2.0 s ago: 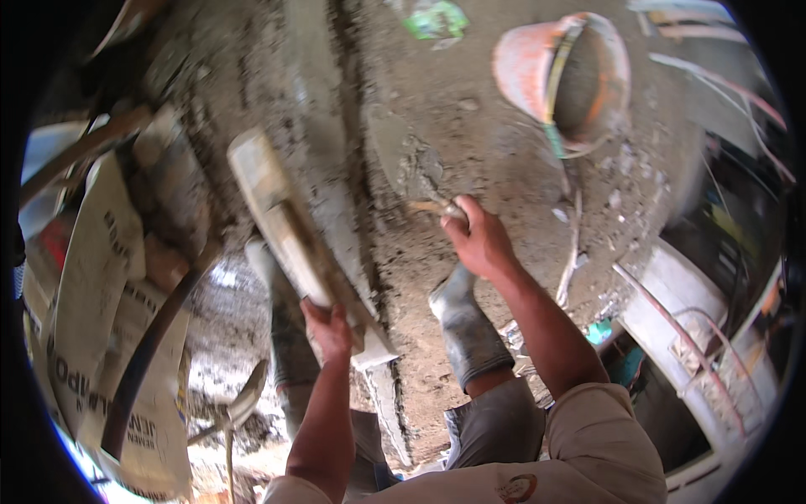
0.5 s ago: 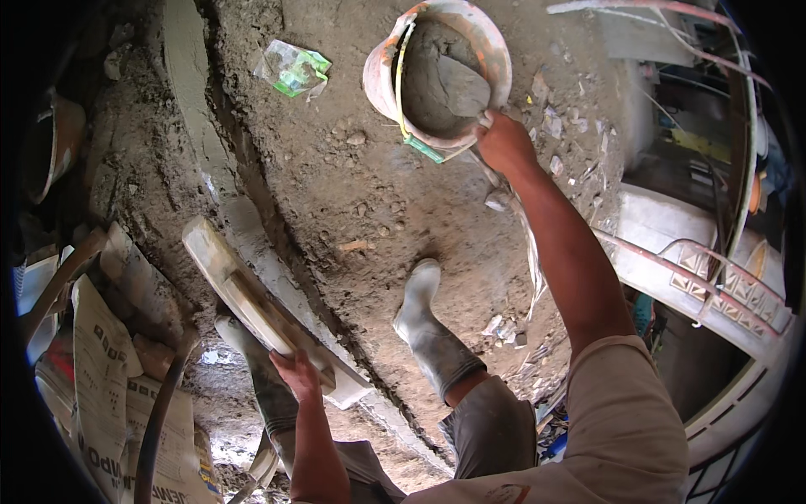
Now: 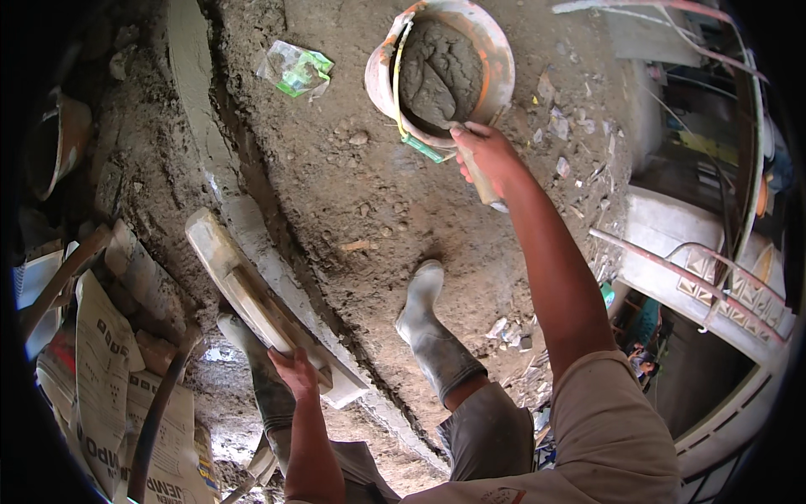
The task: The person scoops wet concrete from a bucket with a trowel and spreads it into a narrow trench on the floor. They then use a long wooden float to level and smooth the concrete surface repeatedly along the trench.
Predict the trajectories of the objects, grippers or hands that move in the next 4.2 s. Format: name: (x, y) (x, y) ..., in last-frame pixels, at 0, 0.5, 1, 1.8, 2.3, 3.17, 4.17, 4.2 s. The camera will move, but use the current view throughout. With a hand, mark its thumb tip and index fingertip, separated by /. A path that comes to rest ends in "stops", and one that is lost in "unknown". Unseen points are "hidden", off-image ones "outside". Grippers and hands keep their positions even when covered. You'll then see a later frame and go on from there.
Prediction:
long wooden float: (266, 311) (235, 329) (241, 331) (244, 333) (248, 332) (247, 330) (258, 323) (257, 324)
metal trowel with wooden handle: (447, 120) (411, 211) (316, 281) (328, 287) (309, 257) (322, 282) (478, 103) (472, 106)
left hand: (294, 350)/(279, 345) (278, 358)/(261, 352) (281, 365)/(267, 360) (287, 365)/(272, 360) (290, 366)/(276, 361) (291, 364)/(275, 358) (290, 357)/(267, 353) (289, 358)/(266, 354)
right hand: (452, 130)/(452, 138) (414, 277)/(415, 262) (330, 326)/(331, 311) (353, 302)/(353, 291) (336, 269)/(336, 258) (349, 289)/(348, 281) (507, 132)/(514, 117) (500, 133)/(507, 118)

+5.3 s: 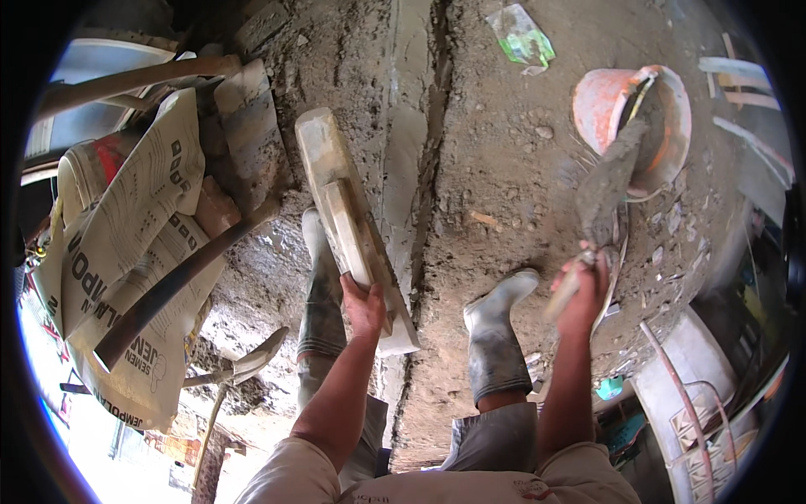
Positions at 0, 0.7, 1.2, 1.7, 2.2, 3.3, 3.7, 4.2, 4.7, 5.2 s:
long wooden float: (351, 234) (345, 235) (350, 233) (349, 236) (348, 233) (368, 201) (383, 164) (383, 106) (379, 113) (382, 124)
metal trowel with wooden handle: (598, 212) (462, 180) (444, 176) (447, 121) (450, 98) (652, 168) (644, 187) stops
left hand: (375, 287)/(357, 272) (372, 291)/(356, 277) (376, 291)/(359, 276) (377, 292)/(362, 278) (374, 291)/(359, 276) (381, 247)/(367, 245) (391, 200)/(374, 206) (392, 126)/(370, 133) (391, 133)/(367, 139) (391, 140)/(367, 144)
right hand: (582, 261)/(583, 243) (459, 227)/(471, 215) (457, 200)/(467, 187) (467, 150)/(475, 145) (473, 130)/(479, 126) (645, 199)/(652, 193) (565, 331)/(579, 307) (519, 439)/(536, 410) (518, 435)/(535, 404) (524, 448)/(545, 417)

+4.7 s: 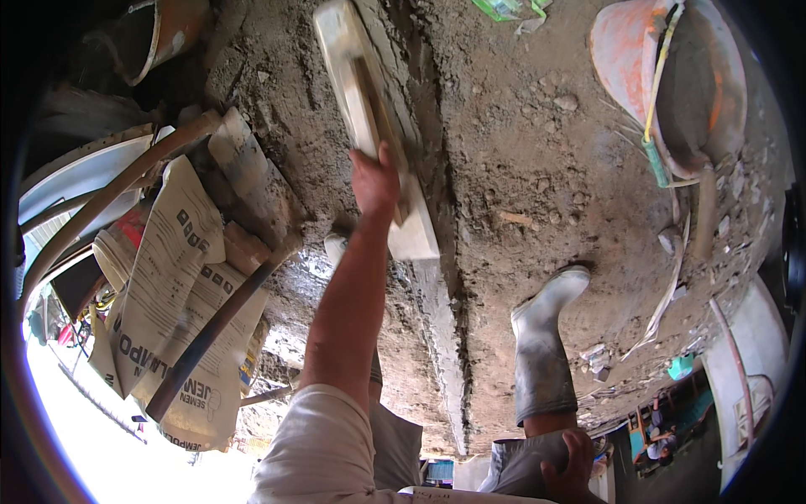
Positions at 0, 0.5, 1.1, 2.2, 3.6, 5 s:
long wooden float: (371, 126) (378, 137) (378, 124) (398, 160) (412, 186) (395, 136)
left hand: (389, 145)/(367, 156) (391, 153)/(369, 161) (389, 138)/(367, 147) (413, 194)/(391, 198) (422, 227)/(401, 226) (408, 172)/(385, 174)
right hand: (544, 465)/(569, 433) (549, 477)/(578, 447) (545, 477)/(572, 447) (544, 474)/(571, 444) unknown

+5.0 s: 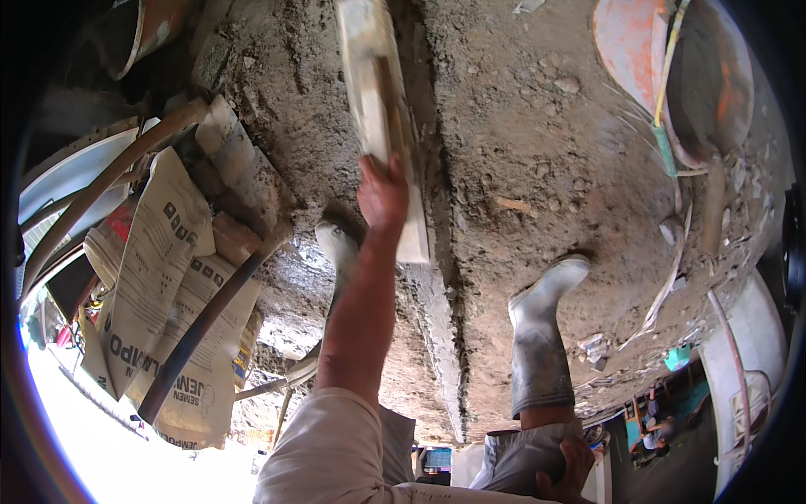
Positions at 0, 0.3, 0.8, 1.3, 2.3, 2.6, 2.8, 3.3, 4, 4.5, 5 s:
long wooden float: (382, 120) (348, 57) (409, 186) (358, 67) (420, 288) (426, 255) (395, 257) (369, 255) (358, 284) (563, 335) (492, 359)
metal trowel with wooden handle: (713, 157) (713, 157) (713, 157) (713, 157) (713, 157) (713, 157) (713, 157) (756, 167) (658, 331) (648, 353) (649, 348)
orange bucket with green handle grip: (676, 76) (676, 76) (676, 76) (676, 76) (676, 76) (676, 76) (676, 76) (714, 85) (615, 318) (608, 334) (614, 323)
left hand: (395, 157)/(371, 159) (353, 50)/(324, 57) (421, 228)/(401, 226) (366, 63)/(336, 71) (438, 332)/(421, 324) (442, 326)/(421, 316) (425, 326)/(398, 314) (401, 333)/(349, 306) (429, 367)/(390, 348) (525, 395)/(510, 374) (461, 418)/(451, 405)
right hand: (540, 474)/(567, 442) (539, 475)/(567, 445) (539, 469)/(566, 439) (539, 472)/(568, 441) (568, 436)/(595, 407) (653, 246)/(646, 227) (661, 152)/(629, 145) (779, 197)/(774, 192) (664, 382)/(657, 389) (581, 425)/(596, 408) (464, 397)/(470, 384)

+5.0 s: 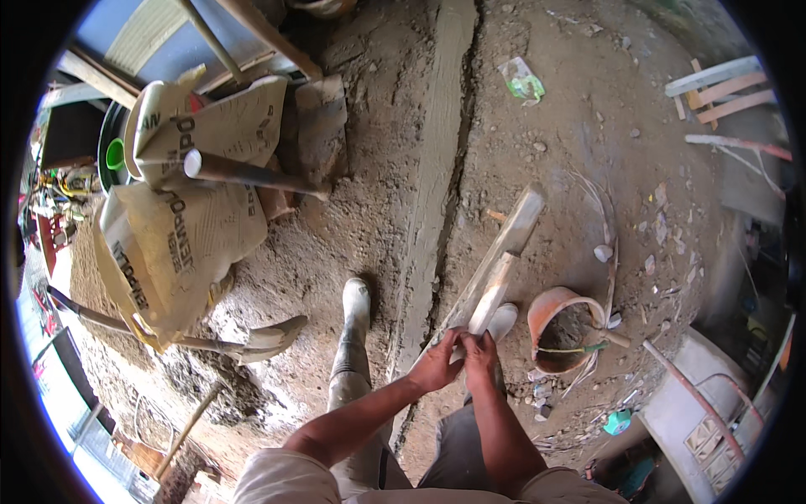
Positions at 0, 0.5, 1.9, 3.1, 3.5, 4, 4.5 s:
long wooden float: (489, 285) (486, 309) stops
left hand: (458, 353)/(453, 331) (399, 261)/(396, 261) (399, 270)/(398, 271) (394, 273)/(391, 275) (401, 270)/(397, 270) stops

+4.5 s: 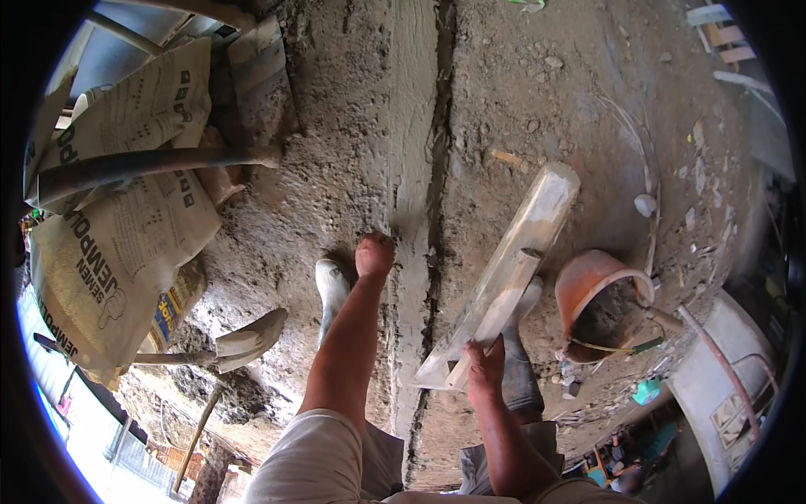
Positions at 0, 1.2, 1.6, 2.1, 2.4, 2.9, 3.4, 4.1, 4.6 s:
long wooden float: (505, 283) (476, 73) (431, 30) outside outside (433, 61) outside (426, 63) outside
left hand: (387, 239)/(385, 239) (464, 271)/(453, 260) (485, 266)/(471, 260) (487, 237)/(475, 237) (488, 231)/(478, 232) (494, 229)/(484, 230) (500, 236)/(487, 234) (508, 223)/(495, 222) (515, 210)/(500, 215)
right hand: (469, 346)/(483, 328) (467, 106)/(488, 113) (435, 52)/(457, 55) (436, 3)/(457, 10) outside (447, 80)/(472, 76) outside (441, 88)/(463, 81) outside

